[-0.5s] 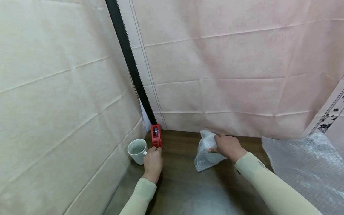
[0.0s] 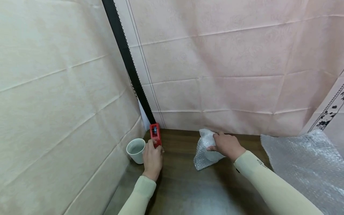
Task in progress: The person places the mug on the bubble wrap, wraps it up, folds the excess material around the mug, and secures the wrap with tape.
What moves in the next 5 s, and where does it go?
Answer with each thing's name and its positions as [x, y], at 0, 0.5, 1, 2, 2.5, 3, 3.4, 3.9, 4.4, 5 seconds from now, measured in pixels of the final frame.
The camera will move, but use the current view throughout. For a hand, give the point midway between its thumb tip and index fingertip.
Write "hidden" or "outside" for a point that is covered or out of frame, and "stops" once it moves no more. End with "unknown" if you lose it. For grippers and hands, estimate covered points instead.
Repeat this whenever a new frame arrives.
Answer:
left hand: [160, 150] [158, 142] [165, 149] [162, 149] [164, 150] [163, 148] [165, 146] [159, 145] [162, 149] [163, 148]

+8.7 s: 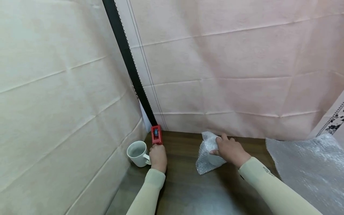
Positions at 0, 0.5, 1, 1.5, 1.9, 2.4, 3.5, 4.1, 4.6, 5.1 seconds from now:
bubble-wrapped mug: [209, 153] [209, 153] [209, 153] [210, 152] [210, 153] [212, 153] [215, 155] stops
left hand: [157, 149] [156, 148] [158, 147] [167, 150] [189, 142] [206, 137] [217, 134] [216, 135] [216, 135] [214, 139]
right hand: [214, 150] [214, 150] [213, 149] [214, 149] [214, 149] [213, 146] [214, 141] [214, 145] [213, 150] [215, 150]

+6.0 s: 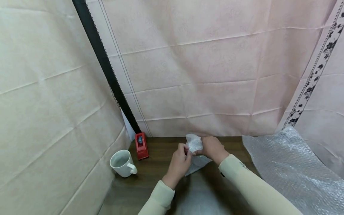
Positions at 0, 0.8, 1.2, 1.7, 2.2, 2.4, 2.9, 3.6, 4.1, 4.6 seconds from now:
left hand: [188, 151] [185, 153] [188, 158] [188, 159] [189, 149] [192, 148] [192, 148] [190, 144] [187, 145] [184, 147]
right hand: [197, 151] [196, 151] [196, 151] [196, 150] [195, 145] [196, 145] [205, 145] [205, 143] [209, 151] [202, 153]

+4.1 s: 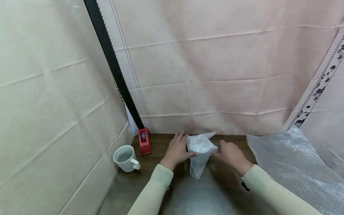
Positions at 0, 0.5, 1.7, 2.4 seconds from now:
bubble-wrapped mug: [200, 152] [200, 152] [174, 146] hidden
left hand: [192, 144] [188, 146] [164, 142] unknown
right hand: [214, 151] [206, 152] [178, 147] unknown

